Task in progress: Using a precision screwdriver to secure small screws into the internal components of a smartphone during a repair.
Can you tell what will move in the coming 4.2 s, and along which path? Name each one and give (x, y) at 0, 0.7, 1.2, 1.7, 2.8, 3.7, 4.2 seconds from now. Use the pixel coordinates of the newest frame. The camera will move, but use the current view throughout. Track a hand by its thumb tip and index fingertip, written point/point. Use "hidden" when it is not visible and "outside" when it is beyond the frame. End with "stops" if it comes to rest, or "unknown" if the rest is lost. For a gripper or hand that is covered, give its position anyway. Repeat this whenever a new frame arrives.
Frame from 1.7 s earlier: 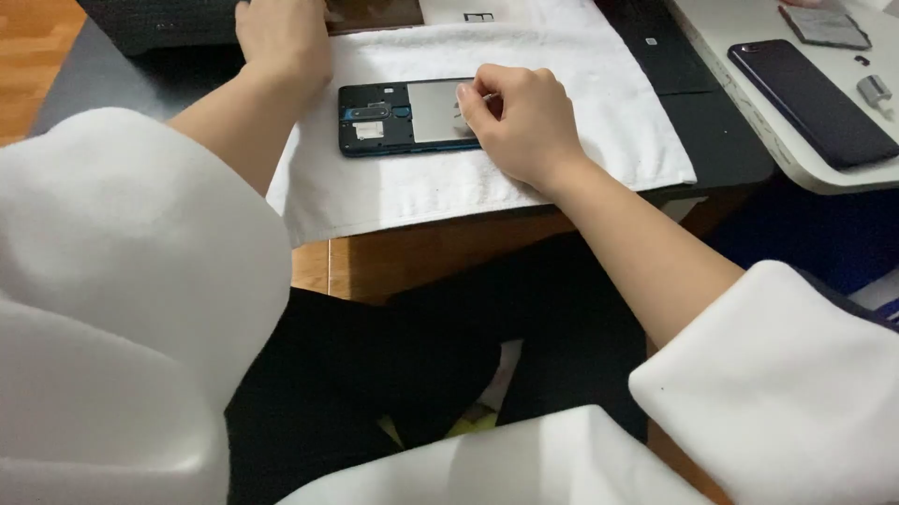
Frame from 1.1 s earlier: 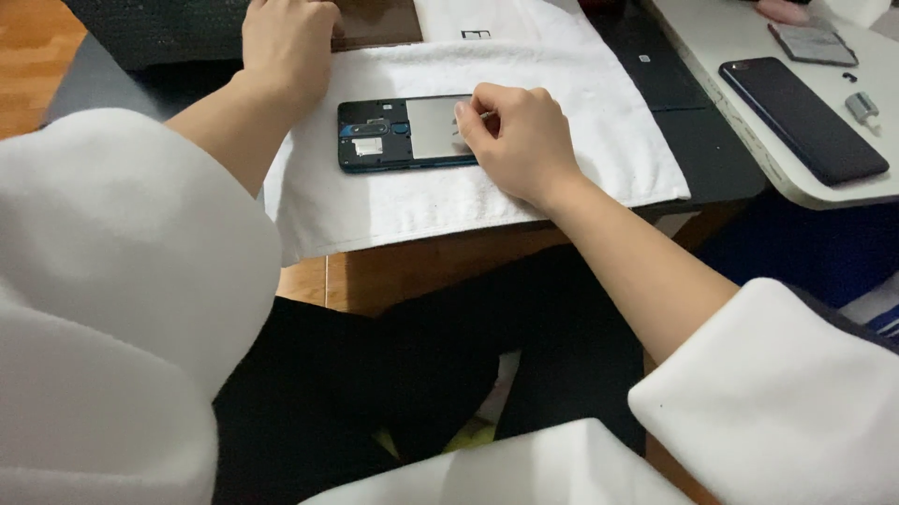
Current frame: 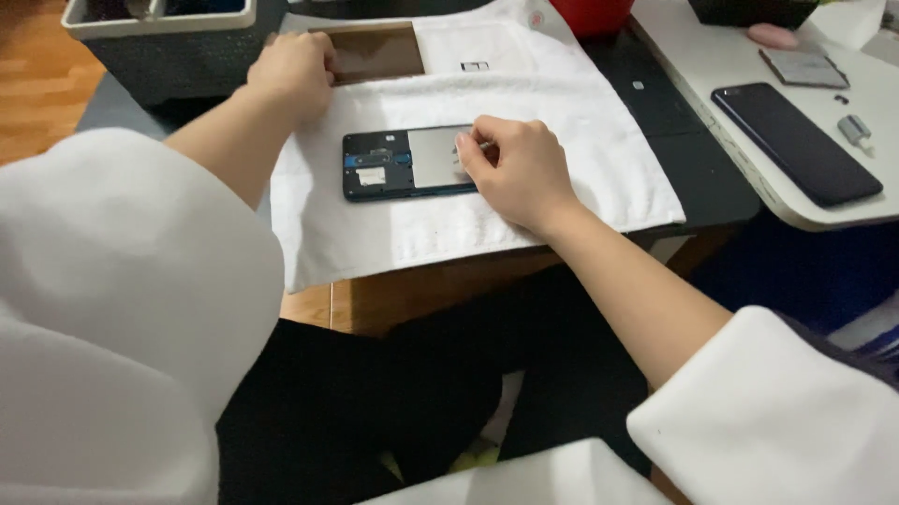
thin silver precision screwdriver: (485, 144) (483, 147) (500, 126) (475, 128) (483, 143) (463, 128) (465, 126)
left hand: (325, 76)/(330, 64) (337, 80)/(339, 59) (380, 91)/(383, 88) (440, 158)/(439, 147) (439, 158)/(437, 158) (433, 151)/(418, 150) (436, 156)/(423, 158)
right hand: (464, 138)/(480, 171) (462, 139)/(480, 172) (475, 126)/(480, 132) (456, 101)/(465, 125) (446, 134)/(467, 150) (447, 109)/(453, 133) (460, 107)/(462, 129)

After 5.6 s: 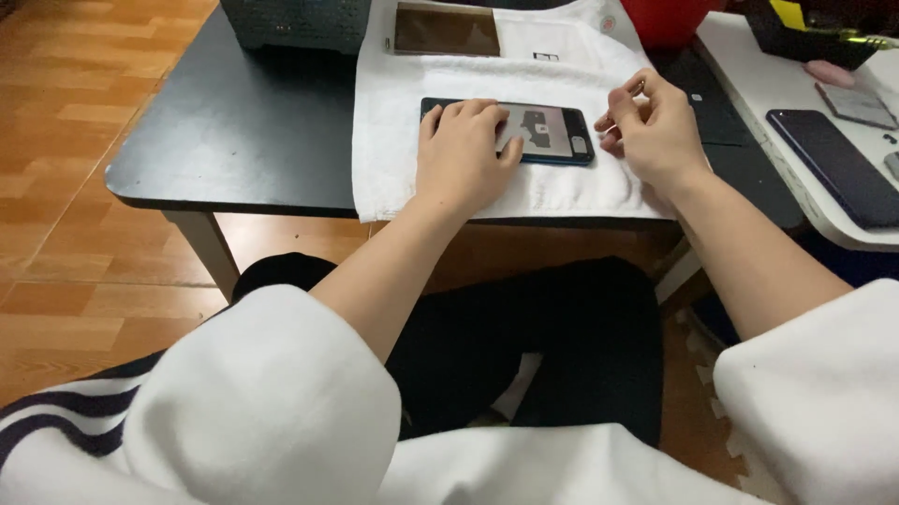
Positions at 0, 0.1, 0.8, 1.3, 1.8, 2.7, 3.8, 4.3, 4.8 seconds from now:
thin silver precision screwdriver: (627, 107) (626, 108) (603, 112) (602, 111) (601, 110) (591, 126) stops
right hand: (611, 88)/(612, 111) (607, 89)/(609, 111) (588, 103)/(594, 122) (583, 106)/(589, 125) (576, 116)/(600, 134) (594, 119)/(584, 128) (596, 125)/(604, 127) (578, 117)/(616, 142) (592, 123)/(596, 125)

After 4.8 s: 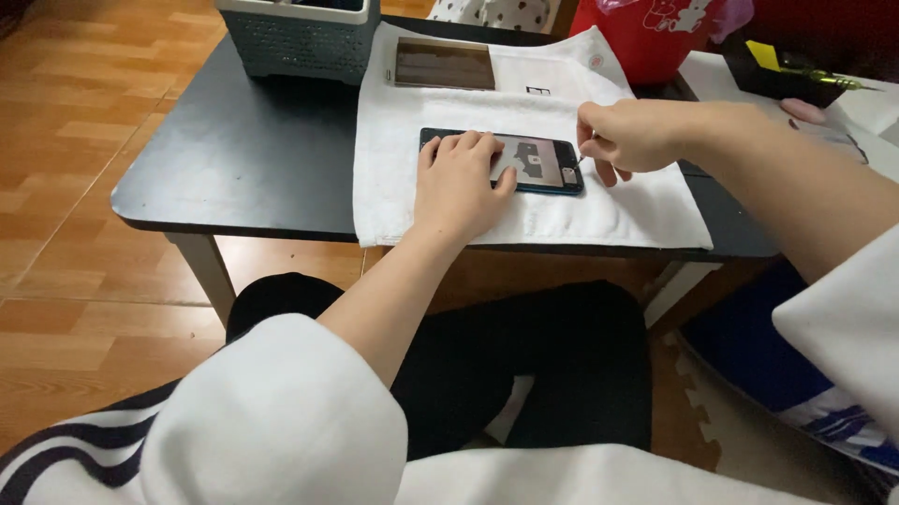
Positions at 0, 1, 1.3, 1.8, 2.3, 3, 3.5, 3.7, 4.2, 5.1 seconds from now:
thin silver precision screwdriver: (583, 156) (580, 156) (580, 158) (582, 160) (579, 157) (577, 155) (576, 152) (575, 152) (550, 95) (481, 99)
left hand: (510, 173)/(499, 150) (509, 174)/(500, 151) (508, 172)/(501, 151) (509, 173)/(501, 152) (433, 99)/(443, 95) (403, 73)/(400, 64) (414, 81)/(410, 62) (411, 82)/(413, 66) (445, 90)/(441, 87) (454, 116)/(440, 107)
right hand: (581, 151)/(585, 153) (570, 151)/(582, 151) (565, 140)/(596, 159) (596, 155)/(598, 149) (567, 140)/(581, 152) (579, 153)/(592, 155) (570, 153)/(599, 160) (574, 150)/(593, 159) (522, 101)/(539, 100) (464, 78)/(462, 107)

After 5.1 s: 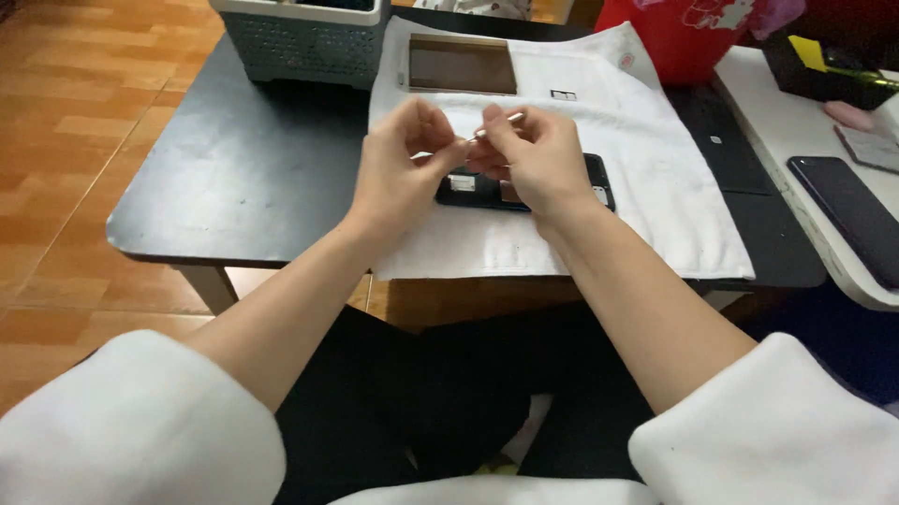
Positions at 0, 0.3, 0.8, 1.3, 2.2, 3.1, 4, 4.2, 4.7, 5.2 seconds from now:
thin silver precision screwdriver: (497, 125) (498, 117) (514, 113) (518, 116) (518, 146) (488, 123) (483, 118) (482, 119) (480, 119) (481, 109)
left hand: (468, 144)/(452, 134) (465, 138)/(446, 127) (479, 126)/(459, 119) (488, 132)/(466, 120) (440, 144)/(447, 134) (432, 143)/(451, 145) (432, 149)/(452, 145) (431, 150)/(451, 146) (432, 149)/(451, 146) (461, 139)/(458, 80)
right hand: (479, 102)/(477, 132) (477, 95)/(475, 125) (509, 86)/(497, 118) (507, 90)/(498, 124) (503, 121)/(512, 145) (469, 119)/(475, 137) (461, 119)/(468, 134) (463, 121)/(470, 134) (459, 124)/(474, 140) (454, 104)/(491, 149)

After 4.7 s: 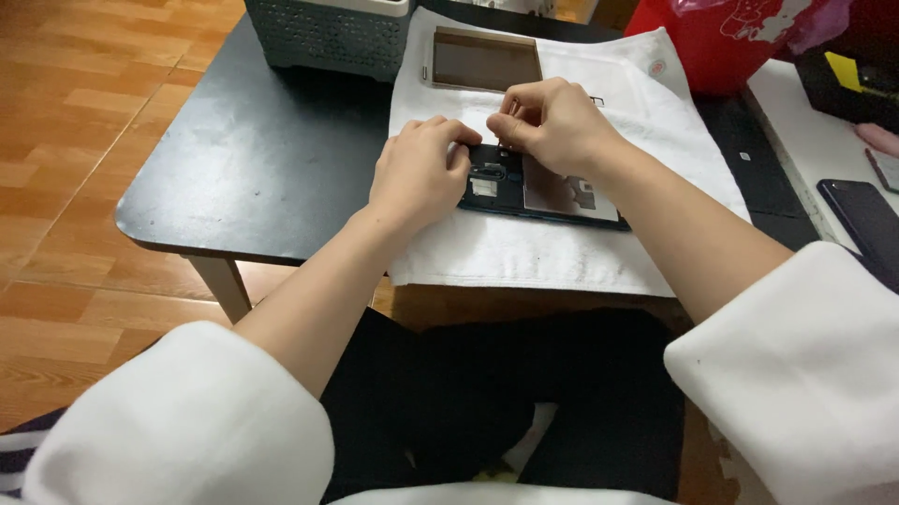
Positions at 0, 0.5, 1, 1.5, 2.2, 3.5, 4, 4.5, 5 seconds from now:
left hand: (460, 145)/(478, 143) (489, 137)/(491, 75) (499, 137)/(494, 45) (517, 148)/(488, 38) (493, 134)/(502, 39) (494, 146)/(504, 58) (488, 141)/(497, 54) (493, 144)/(510, 49) (427, 89)/(453, 44)
right hand: (488, 121)/(502, 138) (485, 100)/(519, 150) (502, 114)/(497, 106) (490, 119)/(521, 123) (496, 113)/(517, 116) (499, 123)/(518, 125) (500, 115)/(525, 130) (505, 129)/(507, 124) (487, 120)/(511, 133)

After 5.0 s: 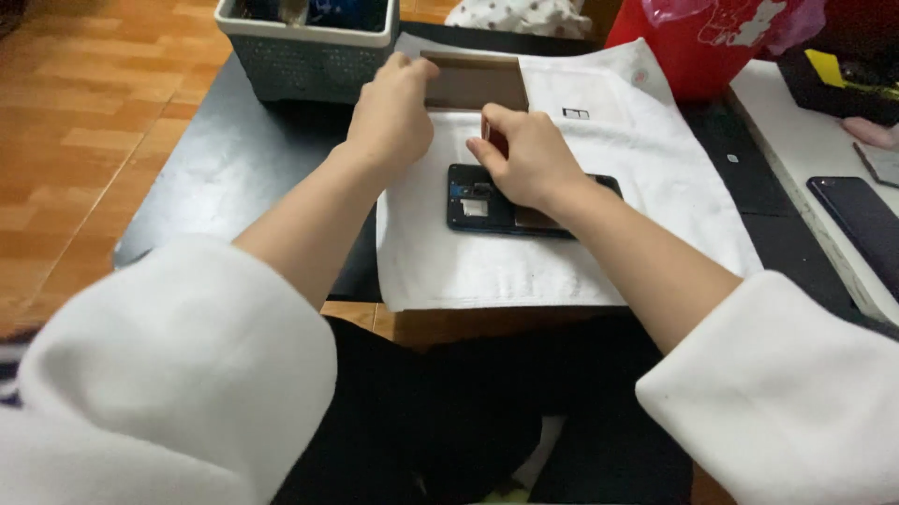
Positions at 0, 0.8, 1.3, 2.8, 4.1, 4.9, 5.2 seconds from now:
thin silver precision screwdriver: (487, 137) (508, 137) (517, 124) (511, 137) (516, 141) stops
left hand: (410, 114)/(433, 69) (426, 120)/(435, 72) (446, 120)/(450, 118) (471, 179)/(492, 109) (479, 175)/(465, 106) (482, 179)/(468, 113) (481, 183)/(469, 108)
right hand: (471, 141)/(495, 153) (491, 132)/(509, 153) (499, 122)/(515, 129) (487, 137)/(505, 151) (498, 125)/(513, 147) stops

